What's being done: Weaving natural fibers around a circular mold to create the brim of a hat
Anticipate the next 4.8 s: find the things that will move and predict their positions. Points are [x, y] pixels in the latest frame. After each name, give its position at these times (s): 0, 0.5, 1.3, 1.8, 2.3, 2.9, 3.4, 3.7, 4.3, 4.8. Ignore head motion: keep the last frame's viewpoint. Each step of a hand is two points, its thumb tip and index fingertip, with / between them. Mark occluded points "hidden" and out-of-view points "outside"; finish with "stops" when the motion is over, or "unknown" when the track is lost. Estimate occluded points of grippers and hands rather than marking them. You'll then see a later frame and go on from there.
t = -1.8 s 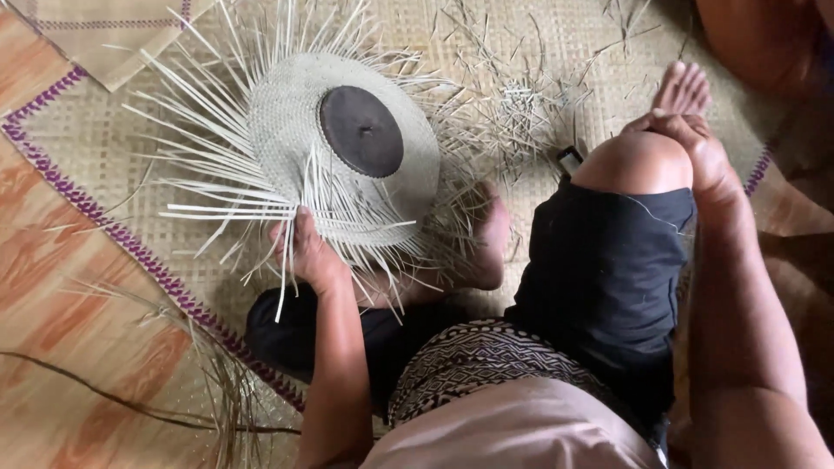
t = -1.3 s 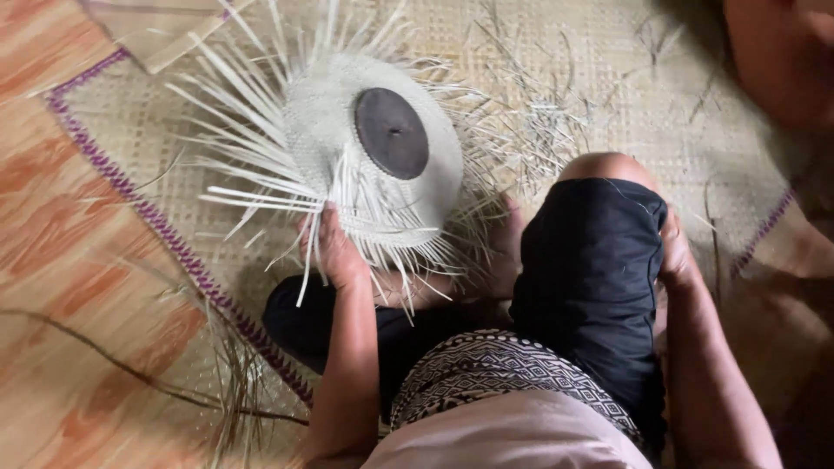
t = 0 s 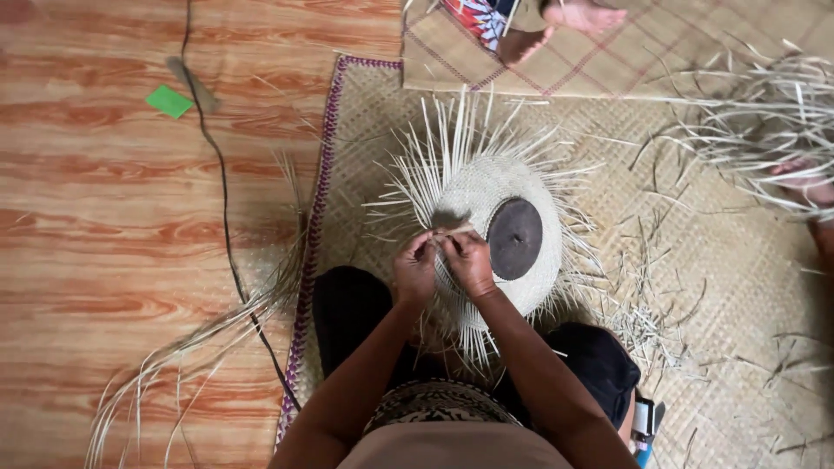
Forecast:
woven straw hat on round mold: [495, 241] [502, 231] [493, 231] [515, 231] [521, 232] [530, 235] [514, 236] [498, 229] [496, 221] [495, 221]
left hand: [434, 241]/[433, 232] [431, 238]/[428, 239] [422, 246]/[420, 241] [446, 250]/[444, 245] [455, 256]/[455, 247] [464, 263]/[467, 258] [437, 260]/[437, 251] [429, 252]/[426, 247] [417, 241]/[418, 235] [419, 235]/[418, 229]
right hand: [440, 240]/[445, 242] [417, 265]/[417, 260] [438, 251]/[436, 249] [436, 233]/[436, 236] [429, 244]/[429, 242] [444, 251]/[449, 258] [446, 242]/[448, 245] [442, 228]/[447, 236] [447, 206]/[451, 210] [434, 227]/[427, 218]

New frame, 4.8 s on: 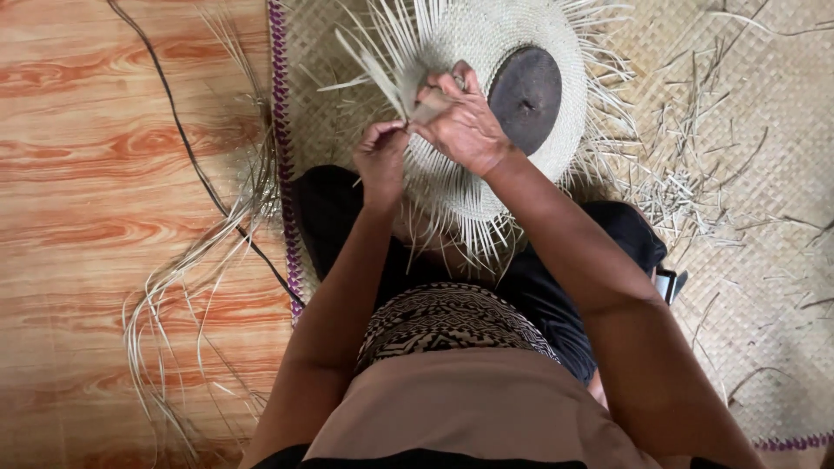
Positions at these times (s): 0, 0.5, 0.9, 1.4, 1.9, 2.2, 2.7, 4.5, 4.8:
left hand: [405, 133]/[402, 125] [406, 131]/[405, 134] [409, 130]/[407, 120] [407, 123]/[405, 119] [416, 128]/[417, 125] [411, 125]/[410, 115] [408, 128]/[410, 139] [408, 120]/[403, 126] [400, 110]/[402, 117]
right hand: [421, 121]/[412, 110] [420, 116]/[419, 123] [404, 101]/[407, 108] [417, 121]/[421, 125] [401, 91]/[404, 93] [417, 106]/[426, 105] [428, 148]/[427, 149] [408, 162]/[415, 149] [420, 136]/[419, 128]

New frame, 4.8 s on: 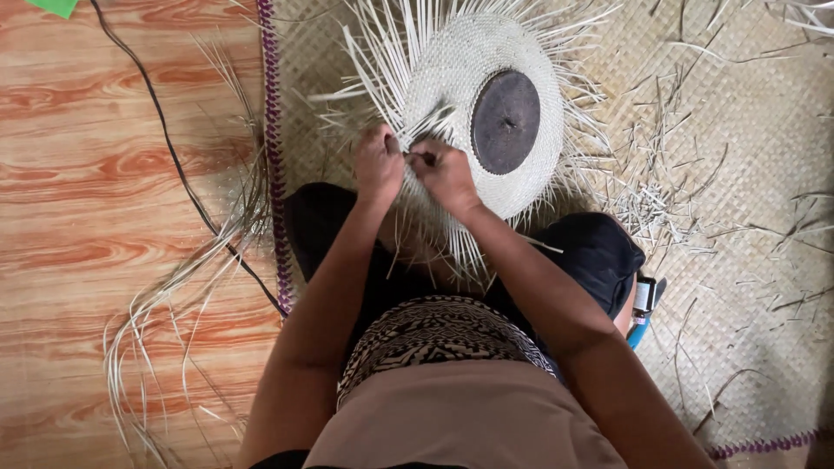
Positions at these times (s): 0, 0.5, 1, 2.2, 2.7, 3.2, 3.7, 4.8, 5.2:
left hand: [390, 136]/[392, 142] [401, 144]/[399, 142] [398, 147]/[396, 141] [398, 147]/[391, 132] [398, 137]/[399, 137] [395, 140]/[393, 135] [399, 141]/[397, 134] [399, 142]/[398, 130] [402, 136]/[404, 128]
right hand: [410, 160]/[409, 152] [413, 128]/[412, 128] [414, 143]/[411, 124] [397, 122]/[398, 121] [412, 150]/[406, 152] [384, 108]/[387, 111] [401, 130]/[405, 126] [410, 127]/[408, 127] [407, 123]/[408, 125]

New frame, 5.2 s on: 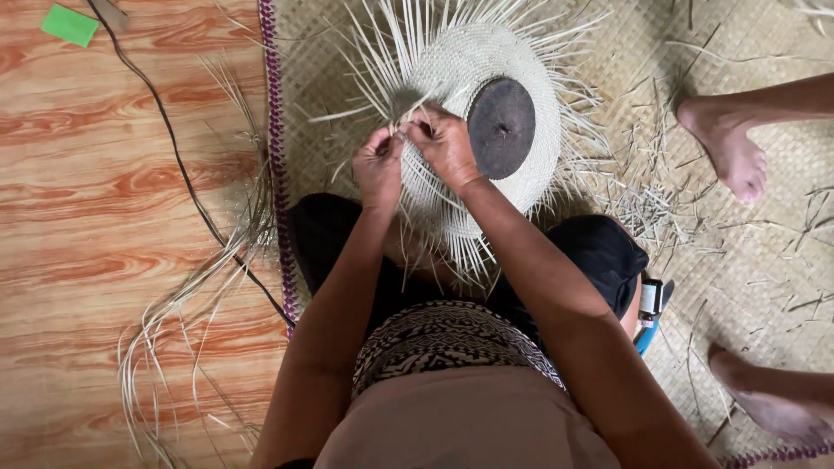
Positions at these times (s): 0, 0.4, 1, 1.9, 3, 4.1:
right hand: [405, 127]/[406, 130] [390, 165]/[384, 165] [406, 122]/[403, 121] [413, 129]/[415, 129] [404, 131]/[407, 137] [409, 133]/[412, 137]

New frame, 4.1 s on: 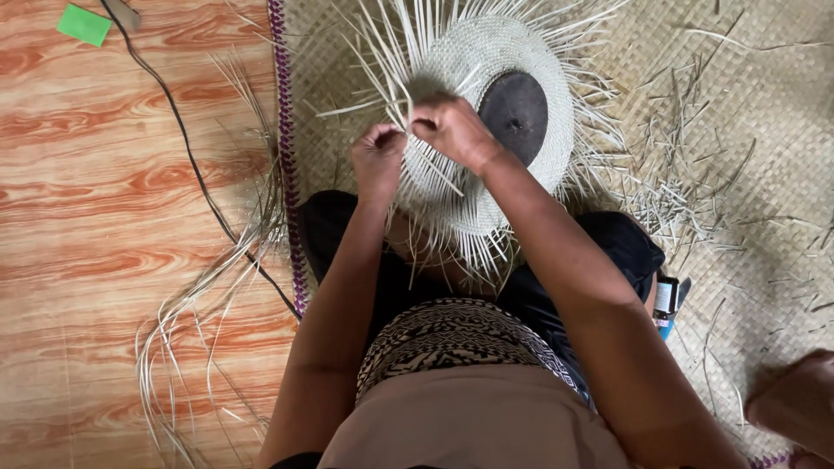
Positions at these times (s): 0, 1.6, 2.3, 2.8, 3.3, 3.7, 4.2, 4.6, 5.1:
left hand: [403, 141]/[403, 133] [410, 130]/[405, 125] [410, 135]/[405, 128] [411, 131]/[405, 129] [400, 137]/[399, 136] [391, 125]/[395, 122] [404, 132]/[401, 126] stops
right hand: [413, 129]/[416, 133] [430, 178]/[431, 179] [410, 128]/[408, 124] [417, 118]/[411, 118] [401, 166]/[408, 152] [415, 137]/[412, 132] [416, 104]/[415, 112] [420, 104]/[429, 112] [419, 129]/[431, 131]

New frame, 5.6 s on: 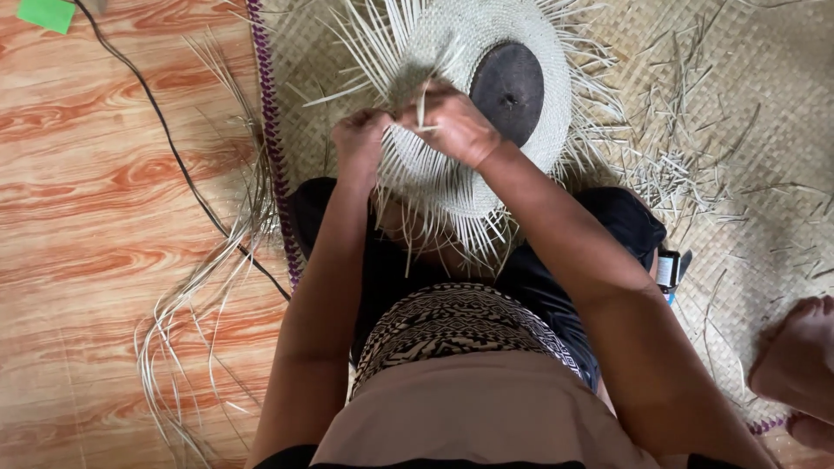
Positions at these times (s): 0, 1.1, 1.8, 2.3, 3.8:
right hand: [415, 124]/[412, 125] [411, 122]/[410, 125] [372, 73]/[380, 75] [412, 136]/[406, 135] [399, 136]/[406, 128]

